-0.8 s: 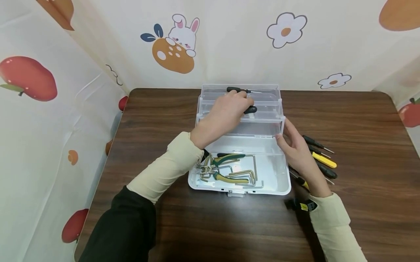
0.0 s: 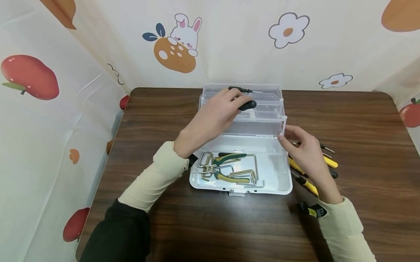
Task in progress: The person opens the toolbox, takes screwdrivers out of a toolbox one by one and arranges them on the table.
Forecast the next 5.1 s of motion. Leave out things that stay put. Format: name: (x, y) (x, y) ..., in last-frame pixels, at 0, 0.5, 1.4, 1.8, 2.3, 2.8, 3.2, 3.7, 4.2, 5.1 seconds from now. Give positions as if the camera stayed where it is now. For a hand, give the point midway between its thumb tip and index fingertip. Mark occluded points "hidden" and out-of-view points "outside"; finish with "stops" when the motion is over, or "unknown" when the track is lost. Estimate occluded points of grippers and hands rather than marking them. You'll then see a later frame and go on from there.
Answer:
large black screwdriver: (241, 107) (222, 102) (174, 98) (163, 111) (172, 127) stops
left hand: (247, 104) (227, 101) (169, 101) (158, 111) (168, 125) (174, 130) (177, 126) (199, 99) (230, 107) (229, 104)

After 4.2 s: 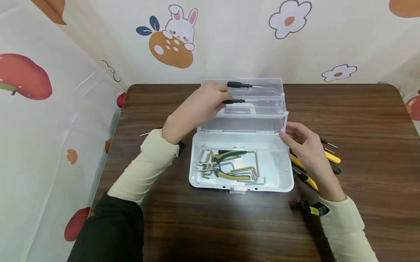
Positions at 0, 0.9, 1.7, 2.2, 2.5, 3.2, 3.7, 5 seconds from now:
small black screwdriver: (236, 101) (235, 105) (216, 108) (191, 115) (177, 122) (170, 141) (173, 146) (182, 143)
left hand: (228, 103) (227, 100) (205, 107) (180, 117) (168, 124) (162, 144) (163, 147) (191, 107)

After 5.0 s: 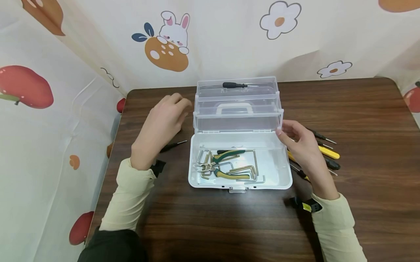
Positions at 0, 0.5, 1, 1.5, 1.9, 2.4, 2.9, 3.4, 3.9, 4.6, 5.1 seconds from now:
small black screwdriver: (239, 85) (239, 85) (239, 85) (242, 85) (242, 85) (241, 87) (237, 84) (214, 97) (191, 112) (166, 129) (165, 137)
left hand: (187, 109) (215, 92) (231, 83) (235, 86) (235, 85) (236, 85) (230, 82) (204, 96) (182, 114) (158, 133) (159, 138)

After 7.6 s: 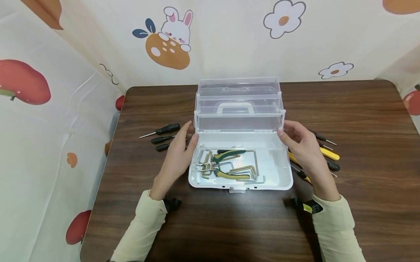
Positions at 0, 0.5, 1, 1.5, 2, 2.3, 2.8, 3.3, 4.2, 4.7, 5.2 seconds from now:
small black screwdriver: (227, 151) (227, 151) (227, 151) (227, 151) (227, 151) (227, 151) (227, 151) (227, 151) (235, 157) stops
left hand: (194, 128) (201, 126) (198, 135) (199, 135) (199, 135) (199, 133) (231, 174) (238, 172) (230, 165) (227, 164) (230, 167)
right hand: (280, 126) (280, 128) (287, 135) (286, 135) (278, 134) stops

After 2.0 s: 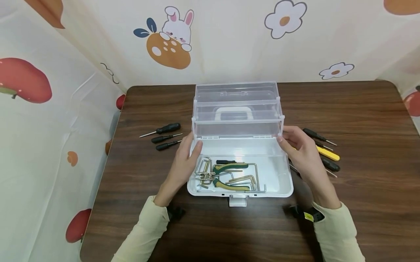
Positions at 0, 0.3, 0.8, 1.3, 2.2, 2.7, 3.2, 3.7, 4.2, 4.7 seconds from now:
small black screwdriver: (228, 162) (228, 162) (228, 162) (228, 162) (234, 159) (236, 159) (233, 159) (229, 172) (177, 148) (175, 154)
left hand: (200, 134) (199, 133) (231, 173) (238, 172) (230, 165) (228, 164) (231, 167) (220, 175) (172, 151) (173, 157)

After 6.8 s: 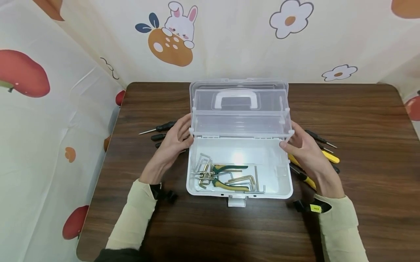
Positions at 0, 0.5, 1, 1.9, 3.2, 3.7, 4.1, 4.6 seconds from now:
clear plastic toolbox with white base: (240, 142) (242, 144) (245, 157) (243, 166) (242, 123) stops
left hand: (192, 123) (186, 122) (185, 143) (190, 162) (188, 113) (228, 124) (231, 129) (231, 129)
right hand: (281, 131) (299, 135) (306, 149) (297, 171) (303, 130) (254, 162) (242, 162) (240, 150)

